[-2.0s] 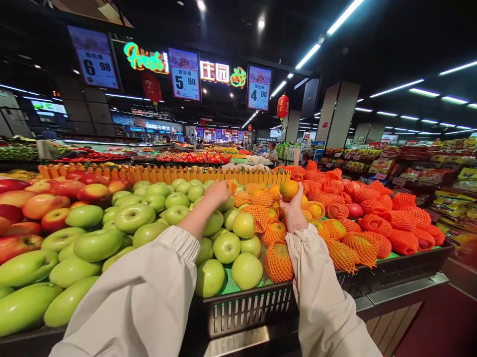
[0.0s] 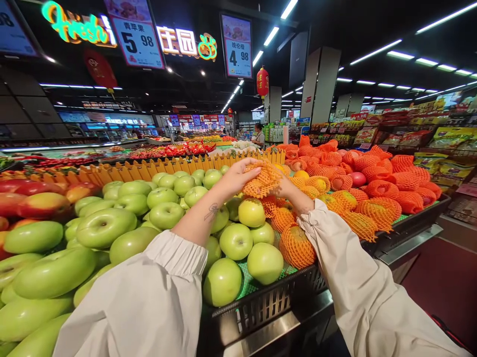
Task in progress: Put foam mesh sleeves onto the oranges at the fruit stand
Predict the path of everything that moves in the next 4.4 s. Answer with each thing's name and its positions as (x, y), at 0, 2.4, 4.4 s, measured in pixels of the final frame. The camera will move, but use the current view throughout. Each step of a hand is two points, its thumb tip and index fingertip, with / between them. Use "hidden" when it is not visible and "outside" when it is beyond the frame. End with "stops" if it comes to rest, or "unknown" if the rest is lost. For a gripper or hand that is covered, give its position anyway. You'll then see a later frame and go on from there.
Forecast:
orange: (271, 179) (259, 177) (261, 168)
orange foam mesh sleeve: (262, 181) (257, 176) (260, 166)
left hand: (264, 169)/(261, 166) (251, 168)/(246, 166) (250, 172)/(247, 174)
right hand: (252, 190)/(251, 168) (260, 176)/(260, 167) (264, 163)/(261, 162)

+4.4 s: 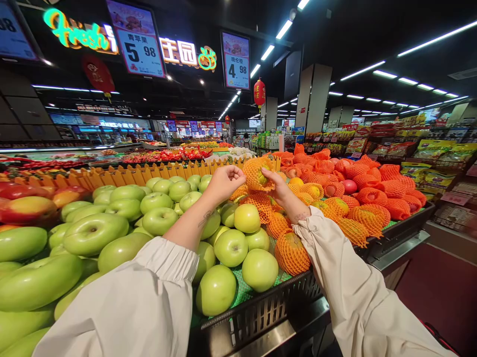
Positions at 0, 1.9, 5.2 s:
orange: (257, 175) (247, 178) (268, 205)
orange foam mesh sleeve: (256, 173) (244, 174) (268, 206)
left hand: (246, 178)/(243, 180) (248, 180)/(240, 163) (229, 156)/(241, 174)
right hand: (260, 169)/(257, 169) (253, 177)/(255, 178) unknown

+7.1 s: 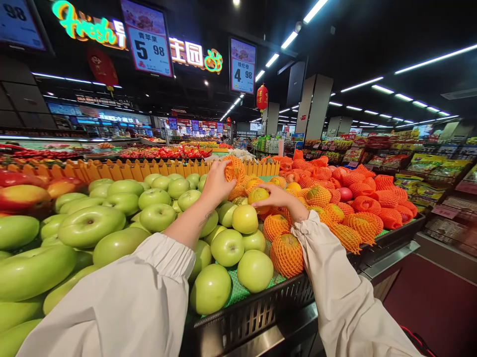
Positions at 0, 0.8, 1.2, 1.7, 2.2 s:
orange: (259, 197) (260, 203) (265, 208) stops
orange foam mesh sleeve: (234, 171) (237, 175) (239, 175) (239, 175) (251, 176)
left hand: (234, 180)/(231, 162) (238, 183)/(236, 166) (239, 182)/(236, 166) (239, 182)/(236, 167) (245, 185)/(251, 167)
right hand: (253, 205)/(255, 190) (261, 212)/(253, 195) (265, 215)/(258, 206) (266, 216)/(255, 201) (264, 173)/(257, 175)

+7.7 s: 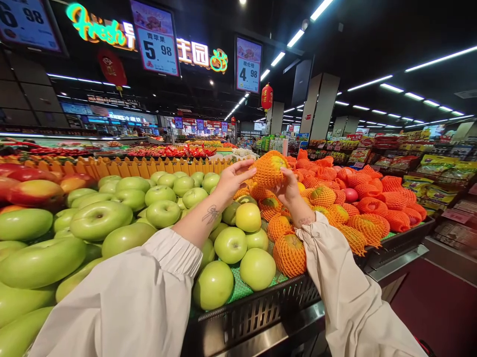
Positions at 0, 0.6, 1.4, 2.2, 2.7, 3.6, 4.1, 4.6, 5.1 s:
orange: (271, 169) (264, 177) (261, 178) (272, 169) (296, 183) hidden hidden hidden hidden
orange foam mesh sleeve: (268, 172) (263, 177) (261, 179) (272, 170) (296, 183) hidden hidden hidden hidden
left hand: (259, 171)/(255, 164) (255, 193)/(256, 161) (261, 194)/(258, 160) (258, 183)/(257, 155) (252, 176)/(252, 161) (240, 193)/(238, 197) (239, 189)/(239, 190) (238, 180)/(240, 176) (238, 181)/(240, 177)

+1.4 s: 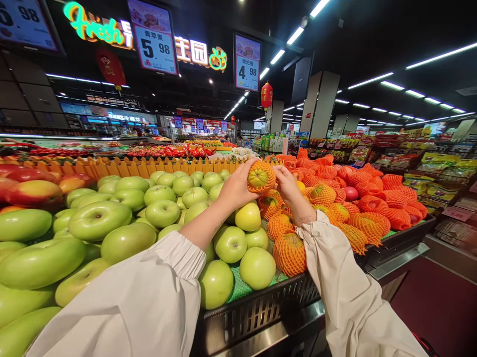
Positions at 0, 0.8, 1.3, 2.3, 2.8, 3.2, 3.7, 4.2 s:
orange: (261, 178) (272, 167) (296, 182) hidden hidden hidden hidden hidden
orange foam mesh sleeve: (261, 178) (272, 168) (296, 182) hidden hidden hidden hidden hidden
left hand: (261, 193)/(257, 159) (257, 182)/(256, 154) (252, 175)/(252, 160) (240, 192)/(238, 196) (239, 188)/(239, 189) (238, 180)/(240, 175) stops
right hand: (270, 167)/(274, 172) (273, 166)/(273, 159) (304, 172)/(301, 172) (257, 184)/(261, 187) (265, 177)/(267, 178) (308, 189)/(319, 179) (291, 164)/(304, 155) (265, 180)/(268, 166)

